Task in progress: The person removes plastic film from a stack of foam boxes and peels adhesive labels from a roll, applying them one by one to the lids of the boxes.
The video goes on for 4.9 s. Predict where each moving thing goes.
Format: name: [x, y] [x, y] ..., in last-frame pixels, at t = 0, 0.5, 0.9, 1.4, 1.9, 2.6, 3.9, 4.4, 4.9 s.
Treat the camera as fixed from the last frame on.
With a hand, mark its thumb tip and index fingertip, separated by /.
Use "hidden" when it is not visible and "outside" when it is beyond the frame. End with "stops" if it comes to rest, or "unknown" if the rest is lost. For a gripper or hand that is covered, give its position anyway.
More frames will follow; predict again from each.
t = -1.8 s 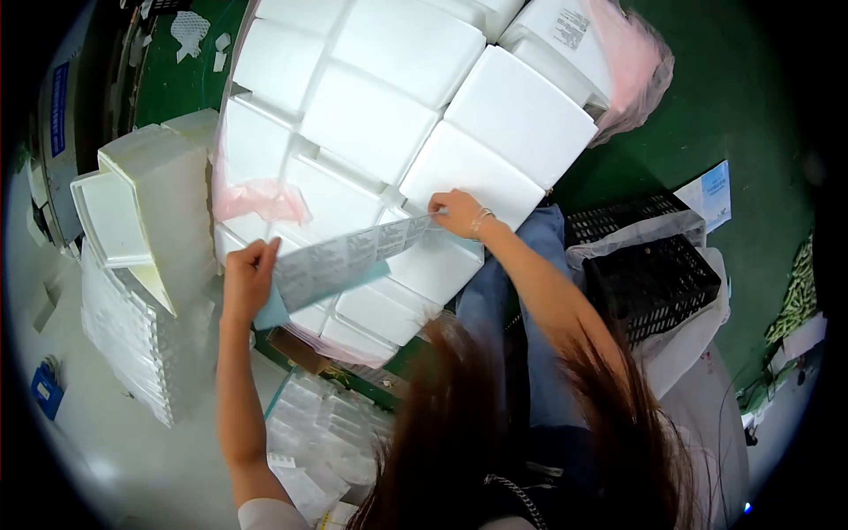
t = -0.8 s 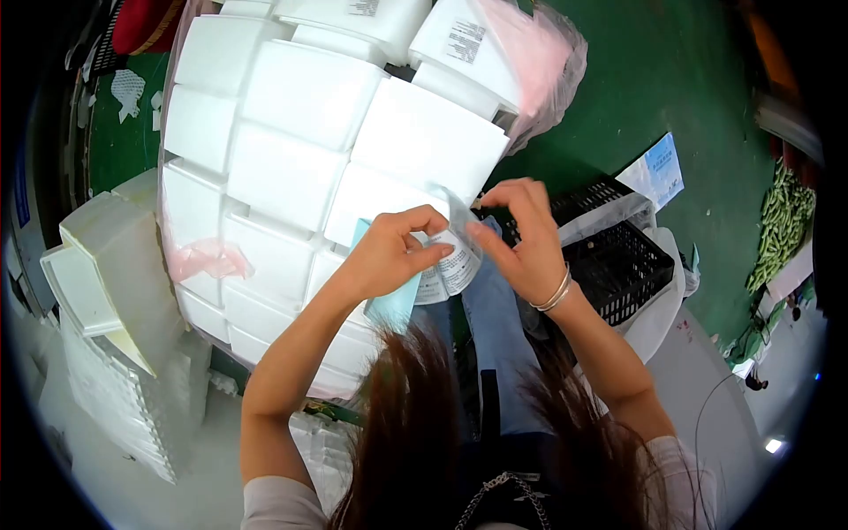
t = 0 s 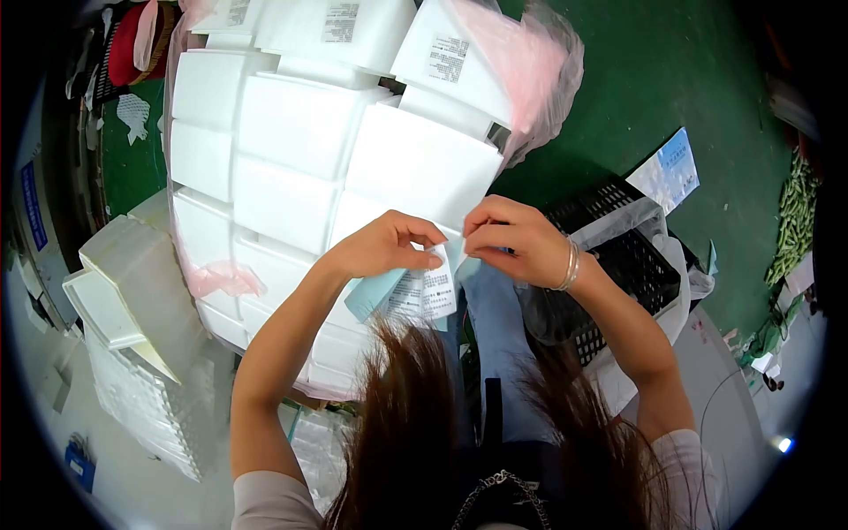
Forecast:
label strip with blue backing: [408, 289] [440, 202] [433, 220] [440, 223] [434, 217] [425, 220] [358, 383] [377, 349] [373, 333]
printed adhesive label: hidden [556, 166] [453, 123] [460, 121] [443, 113] hidden [431, 134] stops
white foam box: [424, 162] [425, 158] [418, 173] [413, 176] [418, 172] [415, 166] stops
left hand: [436, 265]/[447, 251] [445, 156]/[450, 118] [427, 180]/[437, 146] [435, 187]/[442, 146] [428, 181]/[438, 140] [426, 187]/[430, 145] [378, 361]/[384, 348] [398, 334]/[406, 322] [406, 347]/[412, 334]
right hand: [482, 257]/[473, 249] [588, 163]/[591, 155] [465, 125]/[481, 121] [464, 127]/[491, 117] [444, 119]/[446, 120] [408, 118]/[400, 104] [396, 354]/[388, 333] [432, 329]/[424, 327] [433, 248]/[419, 241]

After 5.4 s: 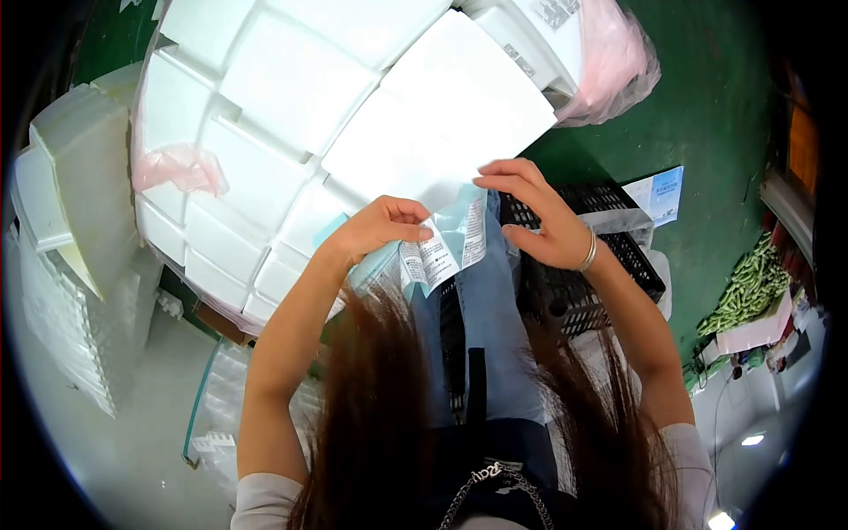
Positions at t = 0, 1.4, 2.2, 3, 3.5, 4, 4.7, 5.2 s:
label strip with blue backing: [413, 254] [428, 196] [433, 185] [438, 192] [448, 190] [470, 158] [456, 164] [358, 232]
printed adhesive label: [473, 231] [491, 114] [484, 119] [473, 133] [492, 86] [496, 88] [487, 94] [489, 85]
left hand: [428, 236]/[435, 228] [418, 156]/[443, 103] [425, 145]/[442, 101] [456, 148]/[451, 152] [464, 145]/[463, 125] [482, 104]/[481, 90] [464, 105]/[466, 106] [232, 178]/[234, 165]
right hand: [514, 223]/[488, 186] [497, 128]/[503, 121] [491, 117]/[501, 109] [494, 127]/[500, 123] [499, 97]/[512, 78] [555, 56]/[578, 33] [488, 74]/[480, 62] [482, 189]/[475, 180]

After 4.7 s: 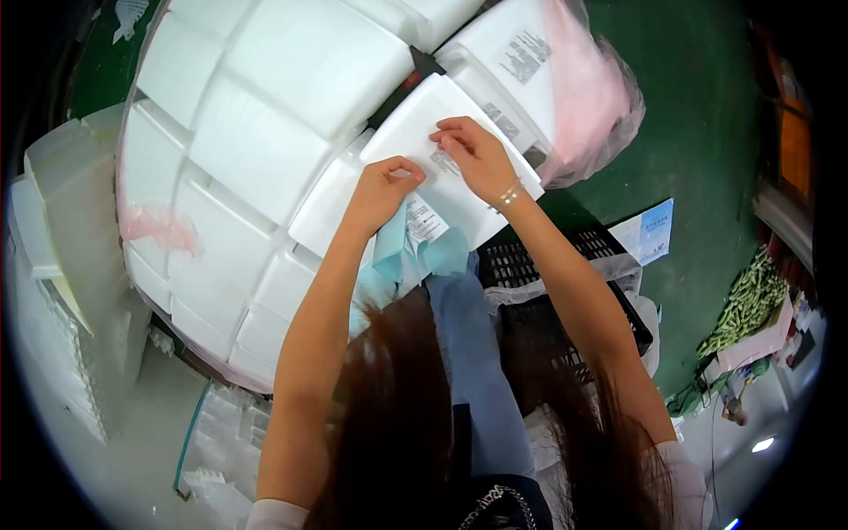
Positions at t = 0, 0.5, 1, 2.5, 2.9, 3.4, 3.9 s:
label strip with blue backing: [413, 242] [289, 347] [213, 459] [314, 324] [328, 344] [336, 332] [344, 421]
printed adhesive label: hidden [387, 312] [265, 455] [327, 270] [316, 71] [319, 42] [319, 42]
left hand: [422, 178]/[424, 178] [182, 280]/[185, 262] [215, 469]/[179, 433] [316, 304]/[328, 289] [367, 353]/[368, 351] [374, 343]/[378, 337] [341, 405]/[343, 391]
right hand: [447, 141]/[439, 126] [394, 326]/[390, 311] [244, 468]/[230, 456] [345, 312]/[291, 284] [297, 57]/[296, 16] [339, 9]/outside [235, 229]/[261, 142]

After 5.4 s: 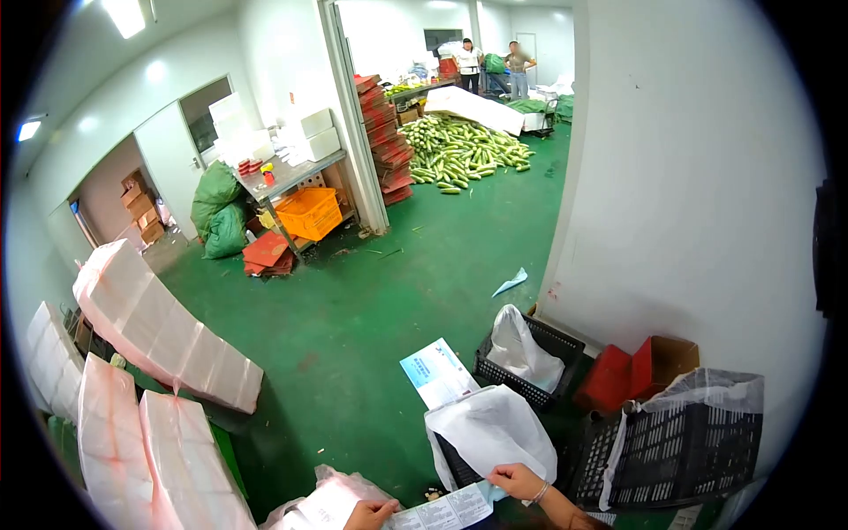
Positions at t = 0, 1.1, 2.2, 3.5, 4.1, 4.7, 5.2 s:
label strip with blue backing: [444, 510] [319, 307] [403, 174] [475, 112] [498, 104] [519, 79] [520, 77]
scrap of blue backing paper: [493, 490] [395, 243] hidden hidden hidden hidden hidden
left hand: [391, 505]/[392, 510] [291, 297]/[289, 317] [409, 158]/[407, 167] [471, 105]/[471, 110] [497, 99]/[497, 103] [521, 77]/[521, 78] [522, 75]/[522, 76]
right hand: [488, 479]/[489, 486] [412, 221]/[414, 230] [467, 234]/[470, 238] [501, 40]/[502, 36] [530, 104]/[531, 104] [528, 77]/[523, 77] [527, 76]/[523, 77]

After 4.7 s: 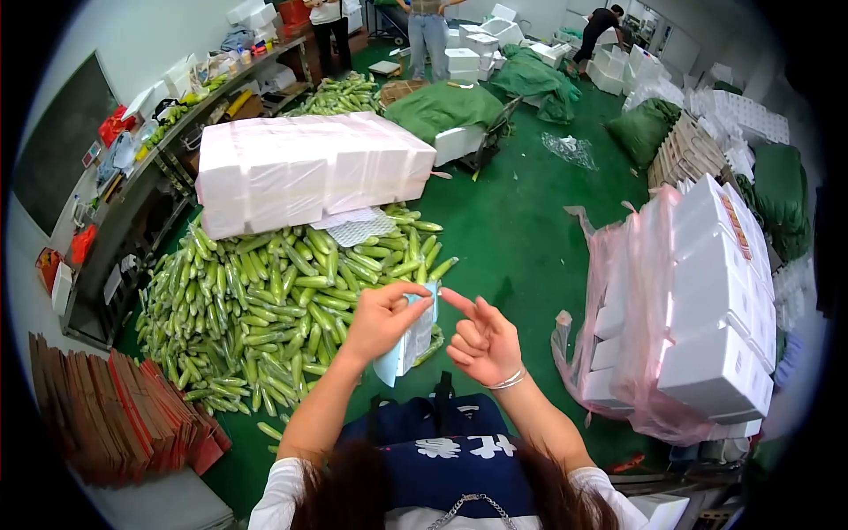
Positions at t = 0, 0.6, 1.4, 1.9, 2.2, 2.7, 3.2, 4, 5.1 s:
label strip with blue backing: [407, 338] [410, 334] [386, 340] [380, 347] [378, 352] [347, 391] [359, 375] [367, 373] [365, 384]
left hand: [426, 306]/[425, 298] [435, 287]/[432, 282] [412, 292]/[410, 291] [405, 293]/[405, 292] [402, 298]/[400, 298] [342, 337]/[341, 335] [357, 337]/[356, 336] [371, 338]/[372, 336] [379, 346]/[373, 350]
right hand: [481, 302]/[443, 295] [474, 292]/[441, 280] [429, 317]/[419, 292] [420, 323]/[412, 296] [411, 330]/[407, 300] [287, 381]/[267, 347] [586, 366]/[590, 364] [493, 384]/[492, 385] [500, 405]/[500, 406]

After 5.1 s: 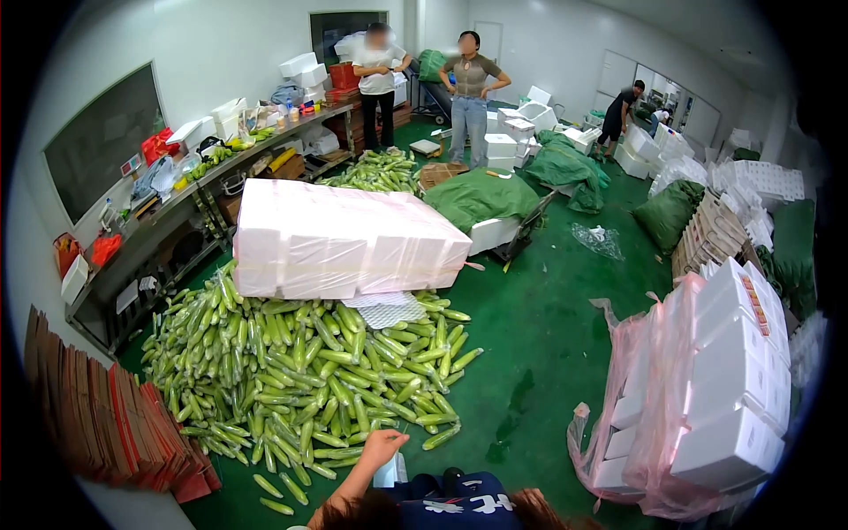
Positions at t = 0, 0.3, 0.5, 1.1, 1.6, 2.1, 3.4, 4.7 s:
right hand: [515, 495]/[515, 496] [515, 490]/[513, 493] [512, 484]/[510, 487] [509, 485]/[507, 488] [510, 485]/[510, 487] [512, 486]/[510, 488] [499, 498]/[501, 498] [498, 476]/[498, 480]

